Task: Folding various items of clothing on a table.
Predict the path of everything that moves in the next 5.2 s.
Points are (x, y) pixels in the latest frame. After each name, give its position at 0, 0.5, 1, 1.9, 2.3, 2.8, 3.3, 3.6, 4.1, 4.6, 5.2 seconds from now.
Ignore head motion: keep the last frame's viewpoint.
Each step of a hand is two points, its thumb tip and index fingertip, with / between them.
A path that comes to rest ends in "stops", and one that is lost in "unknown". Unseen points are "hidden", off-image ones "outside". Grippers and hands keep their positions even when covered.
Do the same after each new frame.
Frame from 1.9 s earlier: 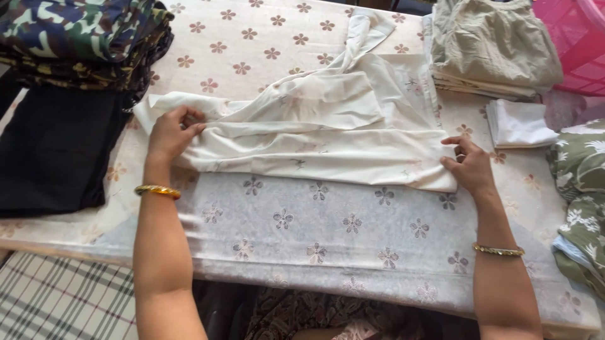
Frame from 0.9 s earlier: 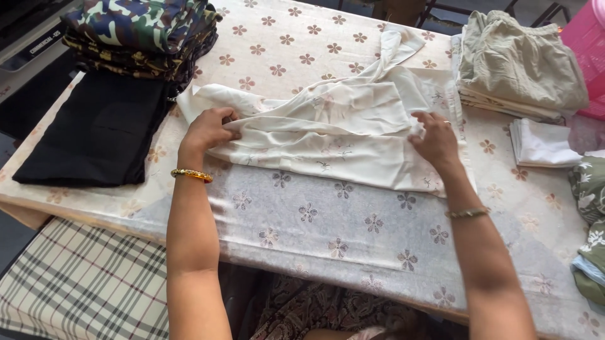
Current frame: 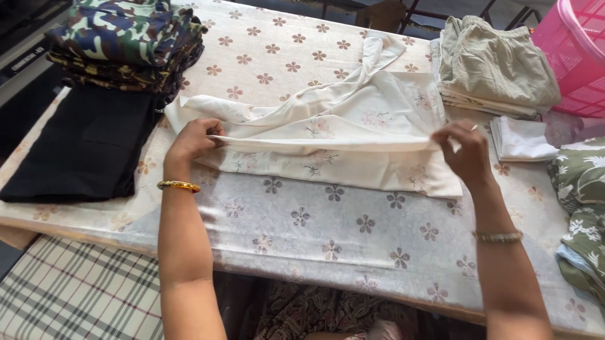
white floral long-sleeved shirt: (321, 132) (325, 137) (321, 138) (327, 133) (325, 142) (328, 171) (328, 174) (330, 172) (325, 167) (317, 164) (324, 167)
left hand: (216, 144)/(220, 140) (207, 153)/(217, 147) (214, 164)/(221, 144) (211, 175)/(230, 155) (209, 167)/(216, 168) (208, 202)/(218, 198) (234, 206)/(236, 186) (291, 165)/(300, 155) (273, 101)/(272, 99) (246, 83)/(242, 90) (249, 79)/(250, 82)
right hand: (440, 130)/(439, 131) (440, 195)/(432, 188) (438, 183)/(432, 177) (440, 184)/(436, 179) (446, 193)/(441, 188) (455, 230)/(450, 224) (454, 247)/(441, 219) (421, 210)/(412, 189) (439, 112)/(430, 100) (436, 98)/(435, 95) (451, 123)/(455, 117)

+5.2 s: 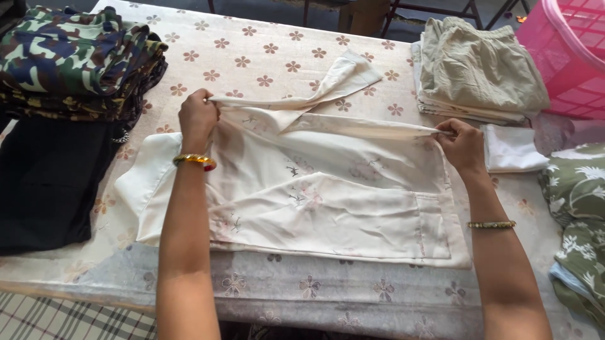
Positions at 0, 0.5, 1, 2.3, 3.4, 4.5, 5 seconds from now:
white floral long-sleeved shirt: (302, 189) (301, 194) (300, 186) (295, 183) (290, 182) (279, 188) (284, 182)
left hand: (214, 100)/(215, 102) (202, 111)/(211, 112) (220, 119)/(218, 113) (207, 106)/(208, 110) (221, 124)/(211, 123) (202, 159)/(199, 150) (212, 172)/(212, 136)
right hand: (435, 133)/(439, 128) (453, 141)/(452, 141) (441, 131)/(440, 128) (441, 140)/(441, 138) (436, 129)/(436, 127) (361, 151)/(352, 145) (300, 107)/(296, 106)

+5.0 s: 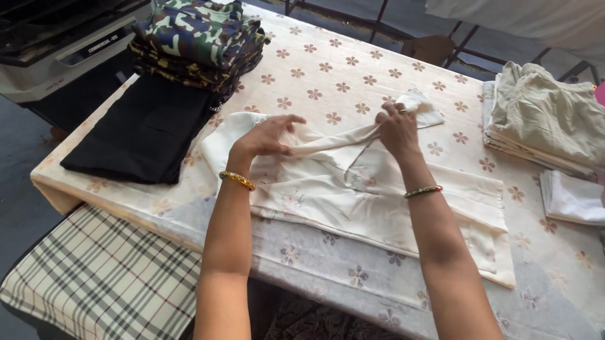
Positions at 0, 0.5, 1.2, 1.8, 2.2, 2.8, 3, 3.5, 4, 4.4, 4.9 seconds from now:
white floral long-sleeved shirt: (352, 187) (353, 188) (357, 197) (356, 196) (362, 195) (362, 195) (364, 196) (363, 196) (364, 199) (365, 197) (354, 195)
left hand: (297, 161)/(303, 130) (280, 137)/(292, 122) (269, 125)/(277, 123) (261, 116)/(266, 117) (267, 128)/(273, 113) (255, 123)/(255, 116) (260, 126)/(269, 111) (305, 145)/(321, 143) (308, 144)/(317, 142) (306, 167)/(313, 150) (303, 136)/(300, 136)
right hand: (381, 123)/(377, 122) (442, 136)/(438, 134) (487, 193)/(483, 186) (498, 186)/(504, 186) (510, 184)/(517, 186) (511, 185)/(517, 188) (513, 186)/(518, 189) (425, 208)/(419, 196) (372, 296)/(362, 295) (464, 196)/(464, 181) (488, 191)/(494, 182)

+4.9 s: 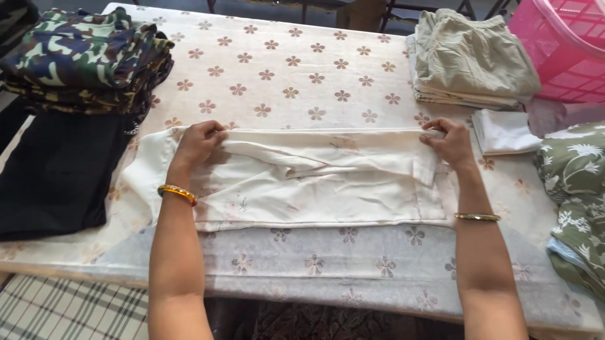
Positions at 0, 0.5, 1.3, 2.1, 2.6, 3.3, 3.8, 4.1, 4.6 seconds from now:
left hand: (226, 133)/(225, 134) (227, 135)/(226, 134) (228, 134)/(228, 134) (219, 133)/(222, 137) (222, 128)/(219, 121) (288, 176)/(288, 180) (257, 142)/(256, 132) (244, 133)/(246, 132) (244, 127)/(252, 112)
right hand: (419, 139)/(422, 129) (391, 166)/(393, 151) (430, 147)/(422, 149) (449, 113)/(447, 110) (426, 128)/(431, 126) (407, 139)/(408, 132) (391, 143)/(392, 133) (327, 194)/(315, 177) (320, 190)/(322, 176)

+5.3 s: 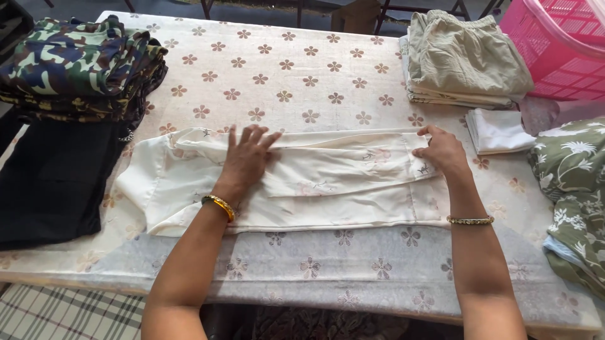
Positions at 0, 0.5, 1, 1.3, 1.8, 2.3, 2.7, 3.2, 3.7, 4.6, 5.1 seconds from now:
white floral long-sleeved shirt: (288, 181) (287, 180) (285, 180) (288, 181) (286, 179) (287, 181) (271, 184) (269, 182) (266, 184) stops
left hand: (270, 152)/(278, 134) (249, 145)/(252, 142) (249, 146)/(251, 152) (259, 160)/(249, 144) (364, 174)/(366, 165) (361, 146)/(370, 138) (324, 132)/(338, 131) (338, 145)/(332, 115) (330, 145)/(332, 127) (337, 170)/(340, 164) (334, 176)/(336, 177)
right hand: (411, 155)/(420, 135) (413, 158)/(435, 128) (411, 164)/(438, 133) (413, 166)/(432, 138) (407, 174)/(426, 136) (412, 171)/(415, 132) (344, 158)/(335, 126) (363, 187)/(368, 153) (363, 167)/(360, 141) (353, 202)/(337, 186) (345, 201)/(338, 186)

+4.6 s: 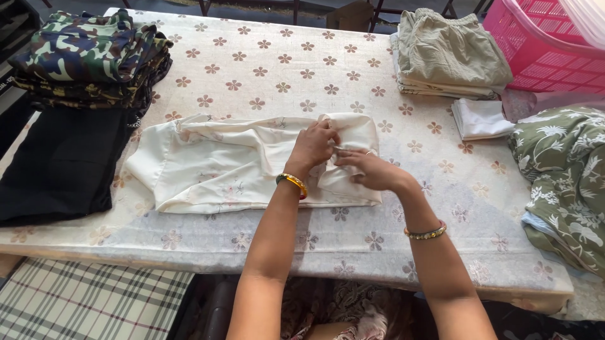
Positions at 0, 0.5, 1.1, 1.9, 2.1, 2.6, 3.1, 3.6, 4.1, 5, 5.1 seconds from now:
white floral long-sleeved shirt: (263, 163) (263, 164) (263, 163) (266, 163) (264, 163) (269, 162) (243, 162) (234, 162) (223, 161) stops
left hand: (334, 150)/(337, 145) (332, 155)/(333, 156) (337, 158)/(334, 139) (333, 153)/(332, 142) (337, 150)/(334, 143) (332, 157)/(331, 138) (289, 151)/(288, 128) (239, 179)/(217, 144) (206, 185)/(196, 158) (184, 108)/(187, 107) (185, 99)/(189, 97)
right hand: (349, 179)/(334, 165) (341, 177)/(335, 165) (354, 155)/(368, 133) (333, 173)/(332, 154) (332, 171)/(335, 152) (357, 157)/(363, 131) (294, 142)/(288, 125) (240, 125)/(224, 112) (214, 122)/(209, 119) (204, 117)/(202, 115) (204, 115)/(201, 114)

